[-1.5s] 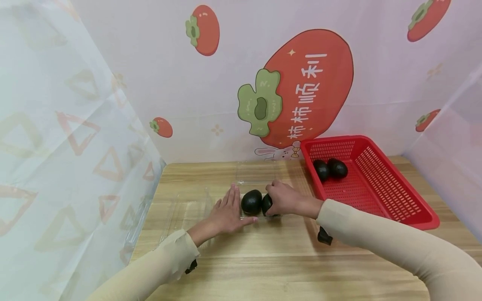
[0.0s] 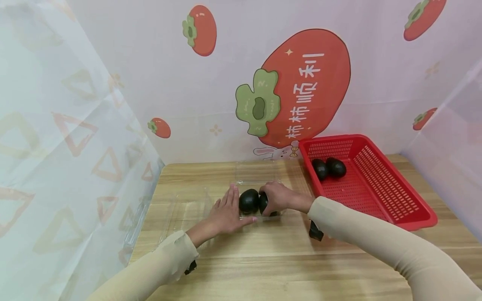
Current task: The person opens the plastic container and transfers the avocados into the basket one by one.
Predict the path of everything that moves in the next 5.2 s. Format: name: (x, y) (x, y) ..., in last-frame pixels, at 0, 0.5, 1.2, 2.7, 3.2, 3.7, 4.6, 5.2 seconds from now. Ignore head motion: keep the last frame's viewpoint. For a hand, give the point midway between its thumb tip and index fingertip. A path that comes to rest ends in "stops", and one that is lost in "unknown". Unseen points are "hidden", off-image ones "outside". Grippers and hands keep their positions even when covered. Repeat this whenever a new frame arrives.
dark avocado: (266, 203) (266, 203) (267, 199) (280, 189) (291, 185) (307, 176) (326, 160) (340, 150)
right hand: (262, 207) (261, 206) (260, 203) (274, 193) (284, 189) (299, 179) (319, 162) (333, 153)

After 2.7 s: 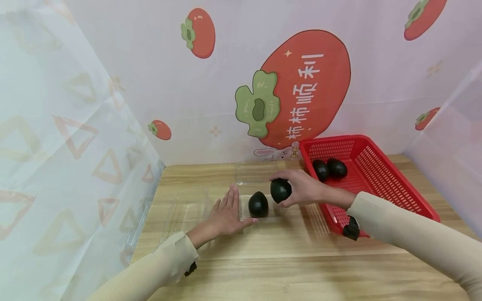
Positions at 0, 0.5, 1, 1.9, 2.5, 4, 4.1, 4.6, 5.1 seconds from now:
dark avocado: (280, 191) (291, 186) (307, 177) (326, 161) (340, 151) (354, 154) (355, 155) (355, 161) (353, 166)
right hand: (274, 194) (284, 190) (299, 181) (320, 163) (333, 153) (352, 156) (353, 157) (354, 163) (351, 167)

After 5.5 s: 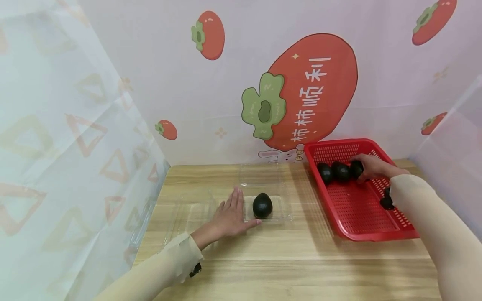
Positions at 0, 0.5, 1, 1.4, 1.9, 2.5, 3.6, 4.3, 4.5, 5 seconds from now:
right hand: (355, 172) (352, 173) (355, 170) (355, 168) (356, 163) (350, 157) (338, 158) (324, 163) (321, 165) (312, 169)

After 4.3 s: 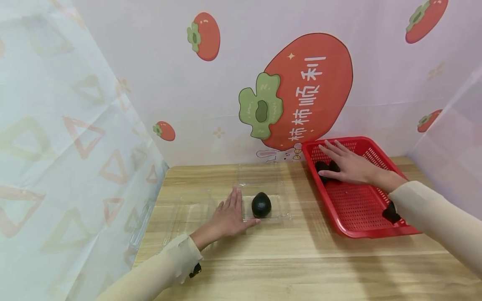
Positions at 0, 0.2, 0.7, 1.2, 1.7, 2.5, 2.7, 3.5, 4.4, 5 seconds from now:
right hand: (321, 161) (318, 163) (310, 168) (299, 174) (290, 182) (274, 194) (270, 195) (261, 201) (258, 203) (257, 205)

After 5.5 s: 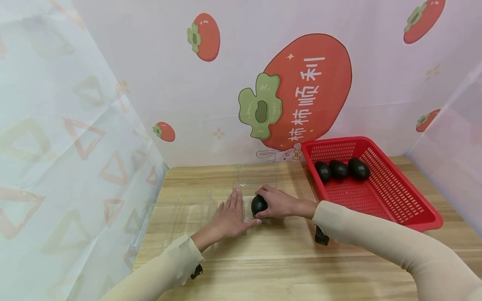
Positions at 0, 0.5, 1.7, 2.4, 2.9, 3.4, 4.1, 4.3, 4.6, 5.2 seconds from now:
dark avocado: (260, 206) (259, 206) (260, 204) (261, 198) (264, 197) (268, 197) (278, 193) (282, 192) (290, 191) (304, 185)
right hand: (256, 206) (255, 209) (255, 208) (255, 201) (258, 199) (262, 199) (273, 196) (277, 195) (284, 194) (300, 188)

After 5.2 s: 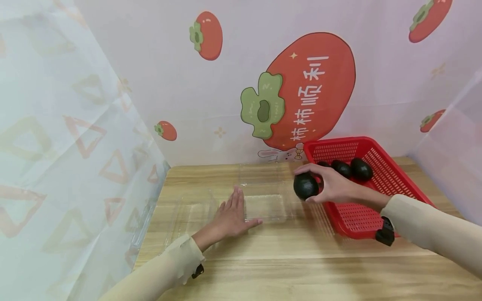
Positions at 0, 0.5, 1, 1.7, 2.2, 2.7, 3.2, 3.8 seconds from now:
dark avocado: (306, 186) (316, 183) (329, 178) (343, 180) (343, 187) (344, 193) stops
right hand: (302, 188) (312, 186) (324, 182) (338, 185) (340, 191) (341, 198) stops

